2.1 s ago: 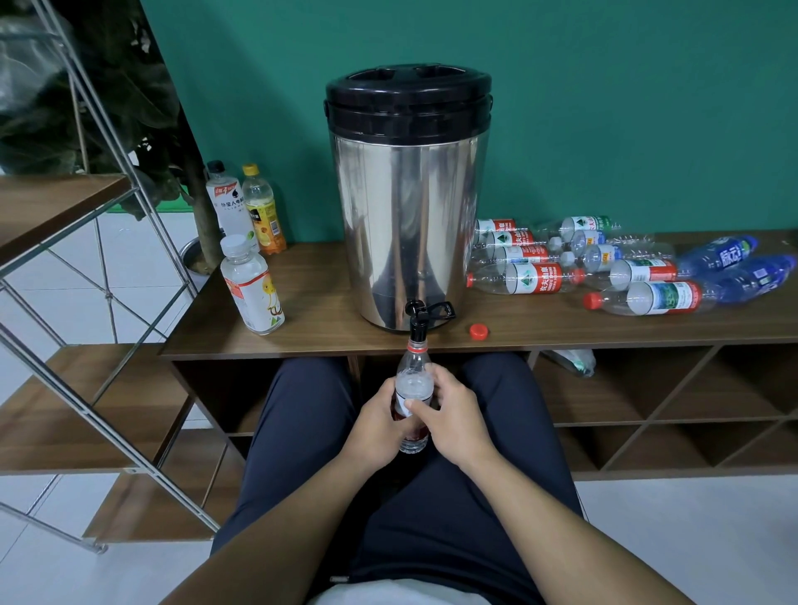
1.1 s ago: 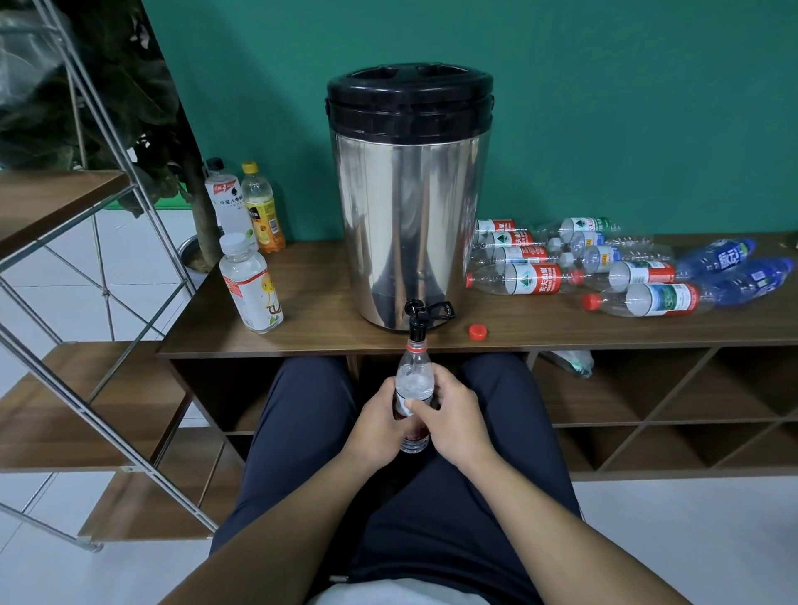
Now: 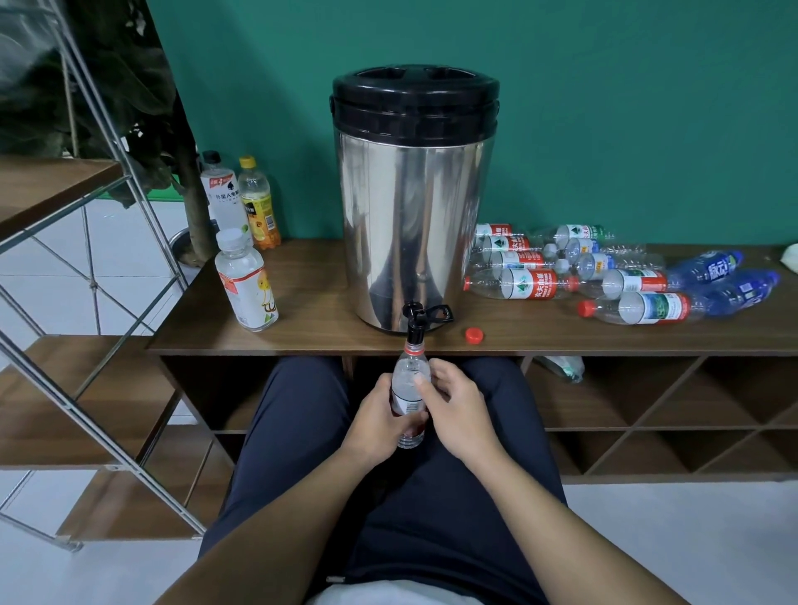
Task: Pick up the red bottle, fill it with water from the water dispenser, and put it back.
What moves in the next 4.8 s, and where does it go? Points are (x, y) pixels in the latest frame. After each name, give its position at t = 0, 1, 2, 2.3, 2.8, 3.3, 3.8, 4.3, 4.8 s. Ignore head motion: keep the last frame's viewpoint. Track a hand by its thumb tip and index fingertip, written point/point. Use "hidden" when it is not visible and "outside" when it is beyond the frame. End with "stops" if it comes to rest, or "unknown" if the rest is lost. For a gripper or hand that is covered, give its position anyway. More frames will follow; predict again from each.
clear bottle with red label: (410, 394) (409, 392) (408, 392) (409, 394) (411, 401) (414, 410) (387, 392) (329, 328) (303, 287)
red bottle cap: (474, 336) hidden hidden (474, 333) (439, 347) (428, 366) (390, 339) (326, 263) (300, 237)
black dispenser tap handle: (438, 314) (433, 309) (418, 305) stops
left hand: (427, 414)/(411, 386) (424, 414)/(408, 390) (422, 415)/(407, 391) (421, 418)/(406, 393) (420, 430)/(407, 400) (422, 440)/(413, 407) (401, 421)/(390, 382) (351, 352)/(324, 322) (315, 309)/(298, 283)
right hand: (417, 379)/(420, 363) (427, 309)/(427, 316) (462, 290)/(458, 312) (464, 336)/(479, 331) (437, 352)/(439, 351) (434, 369)/(420, 361) (387, 348)/(376, 316) (292, 261)/(345, 259) (286, 300)/(305, 276)

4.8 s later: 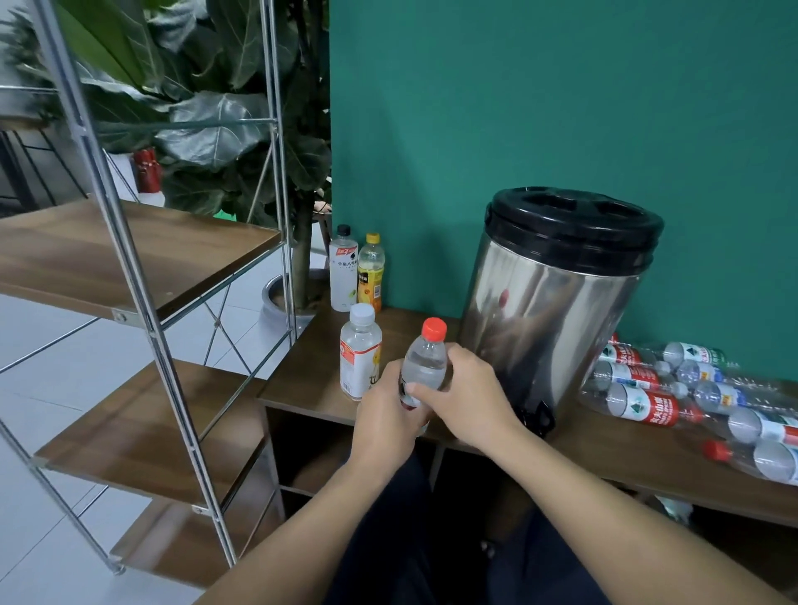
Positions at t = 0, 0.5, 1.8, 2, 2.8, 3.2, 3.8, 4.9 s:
clear bottle with red label: (424, 374) (410, 362) (425, 284) (426, 277) (443, 286) stops
red bottle cap: (434, 328) (421, 312) (434, 249) (436, 241) stops
short bottle with white cap: (360, 354) (360, 351) (397, 285) stops
clear bottle with red label: (637, 404) (637, 404) (637, 404) (637, 404) (637, 404) (637, 404) (630, 400) (649, 434)
red bottle cap: (574, 392) (574, 392) (574, 392) (574, 392) (574, 392) (574, 392) (573, 387) (662, 353)
left hand: (431, 398)/(419, 369) (365, 380)/(340, 364) (399, 304)/(384, 295) (400, 312)/(388, 294) (468, 377)/(487, 377) (653, 420)/(670, 409) (624, 417)/(614, 410) (667, 407)/(633, 383)
right hand: (409, 386)/(427, 364) (395, 384)/(416, 369) (414, 307)/(430, 303) (419, 308)/(432, 301) (482, 372)/(474, 359) (681, 408)/(672, 392) (632, 416)/(626, 374) (676, 419)/(667, 399)

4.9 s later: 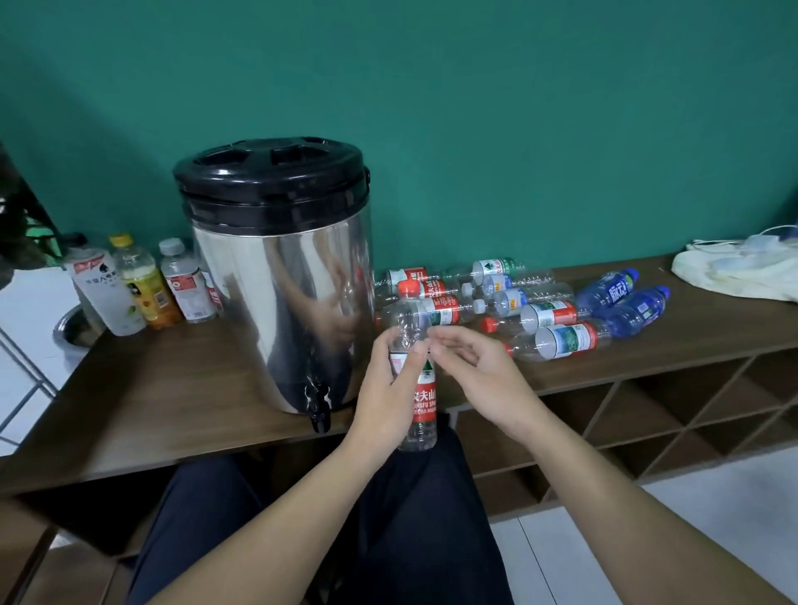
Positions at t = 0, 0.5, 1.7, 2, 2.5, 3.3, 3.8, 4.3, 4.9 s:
clear bottle with red label: (414, 371) (387, 419) (348, 481) (338, 484) (329, 487) (325, 481) (319, 487) stops
red bottle cap: (409, 289) (414, 344) (378, 402) (392, 392) (388, 398) (392, 398) stops
black dispenser tap handle: (317, 389) (317, 389) (317, 389) (317, 389) (317, 389) (335, 391) (345, 392) stops
left hand: (419, 341)/(402, 324) (417, 434)/(389, 372) (366, 504)/(364, 444) (355, 506)/(349, 459) (347, 503)/(332, 466) (345, 497)/(330, 461) (345, 495)/(329, 457) (338, 503)/(330, 451) (327, 516)/(329, 474)
right hand: (431, 348)/(428, 330) (382, 332)/(440, 365) (382, 410)/(367, 403) (388, 401)/(390, 389) (392, 383)/(385, 384) (351, 380)/(327, 395) (321, 448)/(325, 448) (308, 495)/(320, 464) (312, 500)/(321, 468)

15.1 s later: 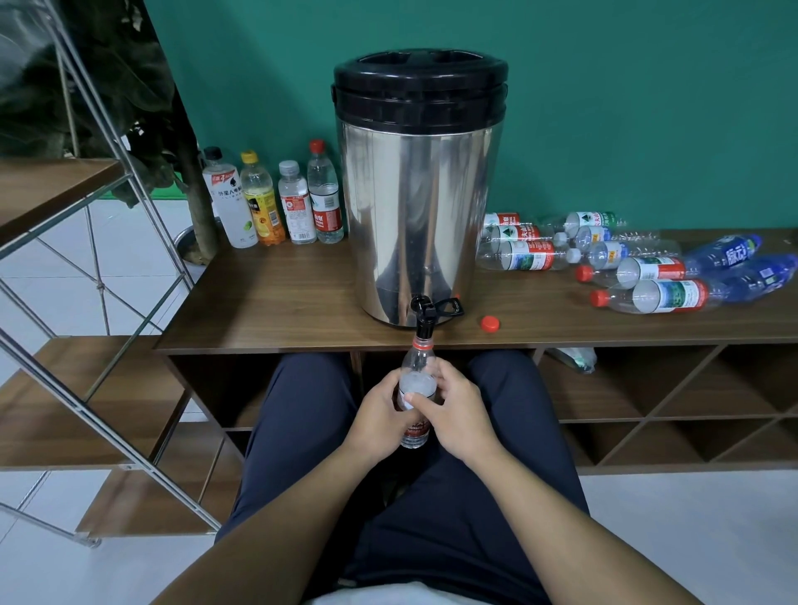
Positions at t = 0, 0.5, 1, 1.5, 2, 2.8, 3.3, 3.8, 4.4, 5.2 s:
left hand: (418, 414)/(423, 376) (419, 414)/(424, 376) (421, 412)/(423, 374) (421, 412)/(422, 374) (423, 411)/(424, 373) (423, 411)/(423, 373) (421, 411)/(424, 374) (421, 410)/(423, 375) (432, 406)/(421, 374) (432, 405)/(421, 376)
right hand: (407, 399)/(416, 367) (408, 398)/(415, 367) (409, 399)/(414, 365) (408, 398)/(415, 365) (408, 397)/(414, 365) (409, 398)/(415, 366) (410, 397)/(414, 365) (410, 399)/(416, 362) (462, 302)/(447, 315) (439, 298)/(433, 304)

